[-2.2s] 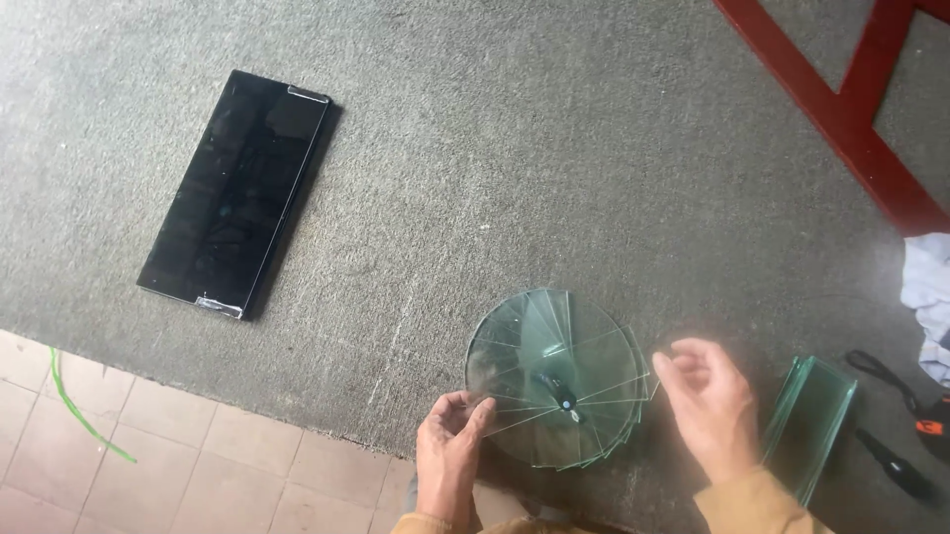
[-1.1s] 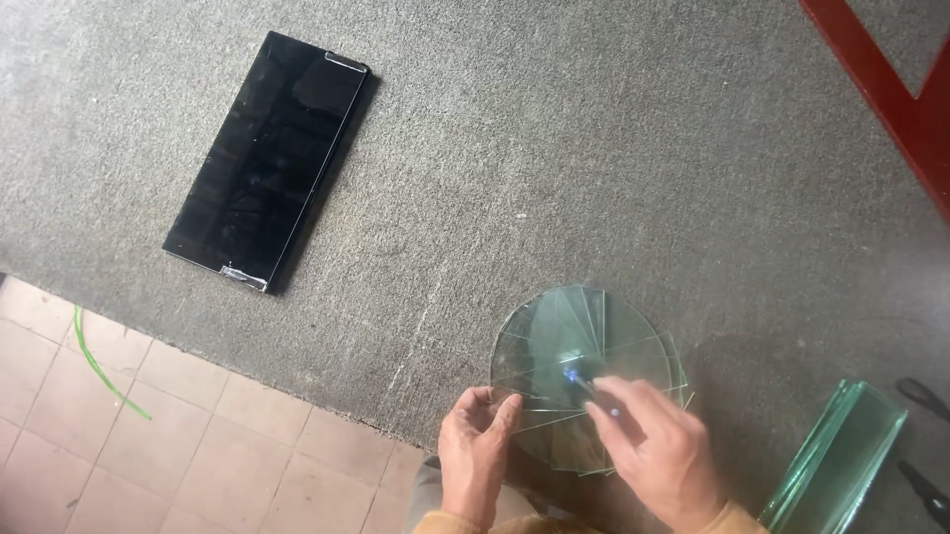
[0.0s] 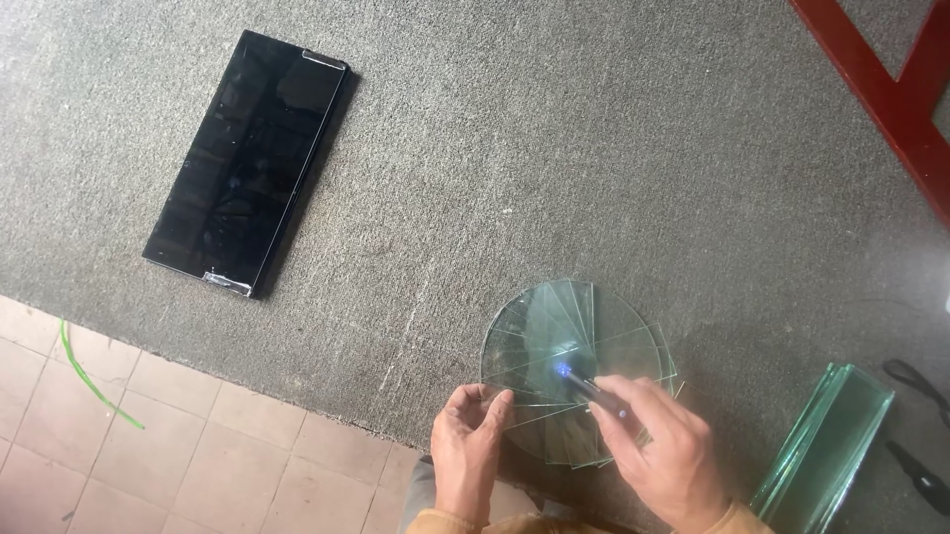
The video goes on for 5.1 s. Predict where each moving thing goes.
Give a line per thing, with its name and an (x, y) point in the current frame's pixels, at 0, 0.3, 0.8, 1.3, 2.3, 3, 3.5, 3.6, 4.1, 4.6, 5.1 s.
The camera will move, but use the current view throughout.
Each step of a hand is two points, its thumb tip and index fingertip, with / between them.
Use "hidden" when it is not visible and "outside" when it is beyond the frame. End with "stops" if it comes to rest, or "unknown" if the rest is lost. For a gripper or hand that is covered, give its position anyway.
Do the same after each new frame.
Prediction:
small black UV flashlight: (592, 390) (594, 389) (596, 405) (613, 401) (659, 376) (747, 350) stops
left hand: (509, 392)/(502, 397) (509, 391)/(502, 397) (509, 392)/(502, 399) (510, 392)/(504, 398) (511, 392)/(503, 394) (504, 387)/(503, 398) (504, 389)/(505, 404) (503, 388)/(503, 405) (505, 388)/(507, 410) (511, 393)/(502, 402) (472, 387)/(452, 380)
right hand: (595, 413)/(599, 386) (597, 411)/(601, 385) (603, 430)/(606, 400) (618, 423)/(620, 398) (670, 394)/(665, 375) (682, 356)/(675, 358) (667, 362)/(672, 389) (670, 361)/(671, 386) (667, 362)/(671, 385) (729, 397)/(725, 393) (904, 489)/(932, 464)

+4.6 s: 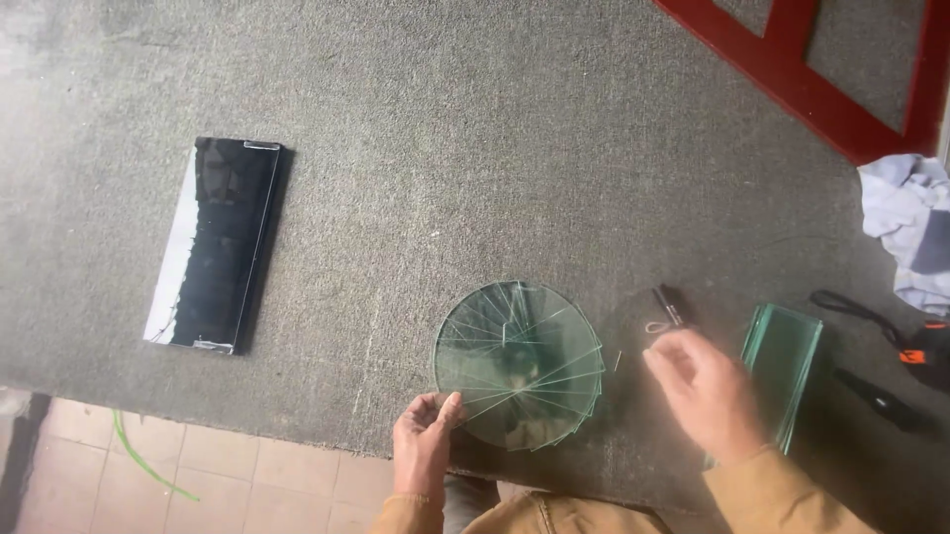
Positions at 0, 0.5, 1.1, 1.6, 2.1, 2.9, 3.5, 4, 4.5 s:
small black glue bottle: (897, 411) (887, 409) (676, 422) (526, 484) (536, 478) (543, 388) (534, 379) (533, 378) (598, 435)
black bottle cap: (852, 381) (845, 382) (649, 405) (493, 475) (505, 472) (380, 355) (386, 353) (388, 353) (416, 395)
left hand: (458, 394)/(453, 404) (440, 397)/(425, 395) (407, 423)/(396, 419) (487, 490)/(480, 473) (486, 464)/(477, 474) (367, 357)/(365, 365) (373, 356)/(370, 369) (375, 356)/(371, 369) (390, 397)/(396, 418)
right hand: (650, 358)/(651, 356) (862, 415)/(887, 385) (652, 433)/(655, 406) (543, 484)/(533, 473) (540, 487)/(529, 475) (535, 401)/(551, 379) (526, 389)/(539, 369) (525, 390)/(540, 369) (607, 459)/(606, 439)

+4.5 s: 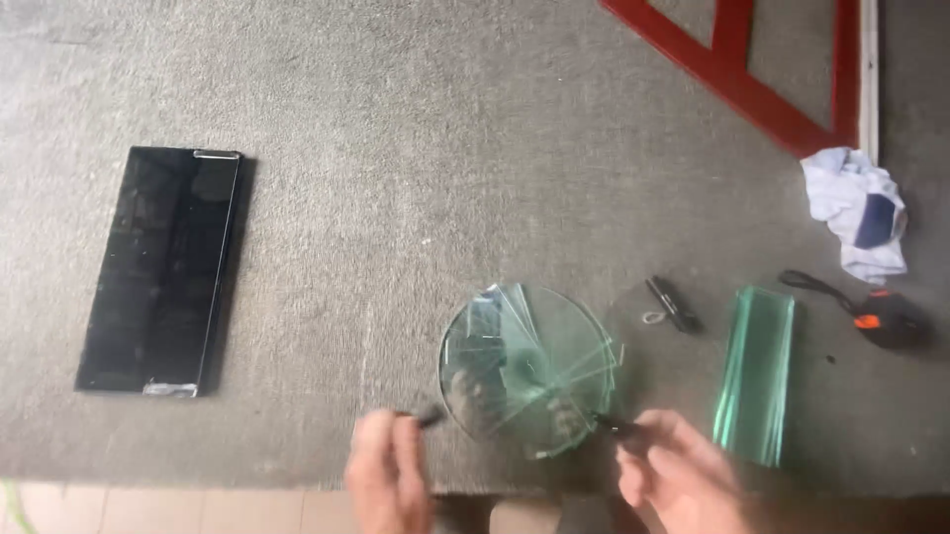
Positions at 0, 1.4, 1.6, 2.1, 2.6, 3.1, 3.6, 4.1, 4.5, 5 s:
small black glue bottle: (626, 432) (812, 487) (831, 469) (870, 428) (903, 395) stops
clear rectangular glass strip: hidden hidden (849, 372) (849, 372) (812, 366) (795, 372) (794, 431) (586, 409) (550, 366) (544, 362)
left hand: (405, 422)/(413, 445) (818, 489)/(817, 479) (858, 495)/(829, 479) (817, 413)/(747, 394) (779, 430)/(734, 385) (763, 431)/(712, 380) (697, 459)/(687, 463) (489, 429)/(491, 421) (460, 356)/(456, 347) (457, 352)/(454, 340)
right hand: (643, 454)/(634, 435) (781, 469)/(754, 485) (770, 471)/(748, 490) (902, 424)/(868, 404) (863, 394)/(891, 379) (843, 472)/(855, 433) (791, 392)/(785, 362) (650, 368)/(641, 371) (621, 367)/(626, 371) (621, 367)/(624, 377)

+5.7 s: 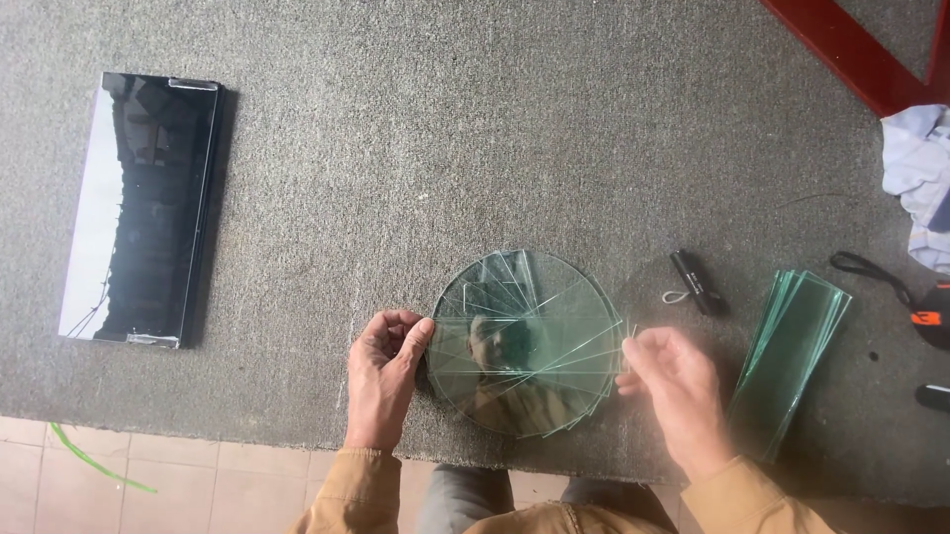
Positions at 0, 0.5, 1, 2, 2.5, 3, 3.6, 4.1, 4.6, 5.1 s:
left hand: (428, 322)/(424, 326) (423, 326)/(424, 330) (432, 334)/(422, 327) (433, 336)/(418, 329) (433, 333)/(418, 328) (427, 334)/(416, 331) (439, 360)/(410, 338) (450, 379)/(405, 357) (467, 411)/(404, 383) (461, 400)/(404, 379)
right hand: (627, 345)/(630, 352) (641, 350)/(629, 359) (622, 351)/(626, 363) (619, 349)/(632, 357) (618, 349)/(635, 358) (626, 350)/(634, 359) (629, 342)/(636, 340) (622, 329)/(632, 321) (619, 318)/(629, 312) (616, 307)/(626, 310)

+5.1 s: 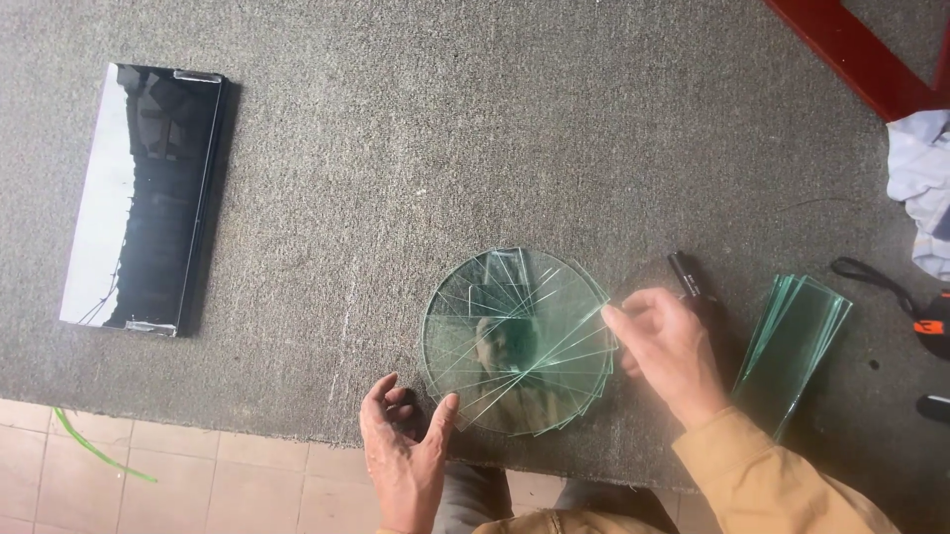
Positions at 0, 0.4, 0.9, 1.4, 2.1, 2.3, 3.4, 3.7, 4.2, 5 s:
thin L-shaped stick: hidden hidden hidden hidden hidden hidden hidden hidden (627, 320) (645, 331)
left hand: (451, 400)/(395, 377) (446, 394)/(395, 376) (447, 397)/(407, 380) (444, 400)/(411, 386) (442, 406)/(407, 389) (444, 404)/(408, 388) (441, 411)/(413, 393) (443, 412)/(415, 392) (415, 408)/(399, 389) (387, 406)/(383, 390)
right hand: (609, 310)/(620, 313) (612, 297)/(621, 298) (597, 297)/(606, 304) (616, 295)/(608, 303) (599, 298)/(604, 308) (603, 291)/(606, 308) (605, 295)/(605, 307) (602, 297)/(604, 302) (693, 310)/(688, 315) (659, 341)/(658, 337)

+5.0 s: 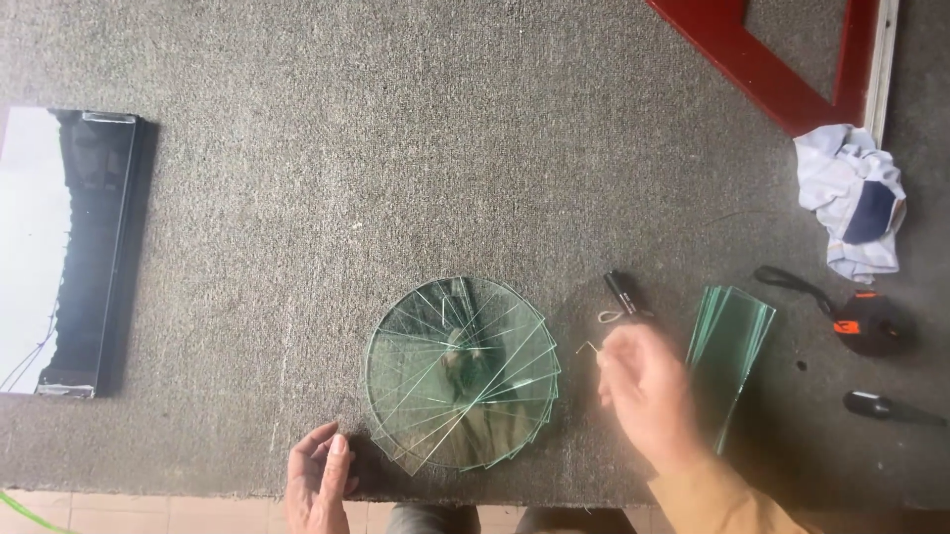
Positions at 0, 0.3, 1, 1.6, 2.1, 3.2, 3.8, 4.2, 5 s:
clear rectangular glass strip: (462, 389) (462, 389) (462, 389) (462, 389) (462, 389) (476, 367) stops
thin L-shaped stick: (591, 347) (572, 358) (561, 372) (561, 372) (562, 369) (559, 342) stops
left hand: (336, 446)/(333, 427) (341, 445)/(333, 425) (340, 444)/(336, 426) (340, 444)/(336, 426) (341, 444)/(336, 426) (487, 402)/(432, 333) (483, 399)/(442, 342) stops
right hand: (605, 356)/(603, 352) (593, 379)/(581, 369) (581, 376)/(572, 375) (581, 374)/(571, 373) (580, 371)/(569, 367) (574, 343)/(566, 341) stops

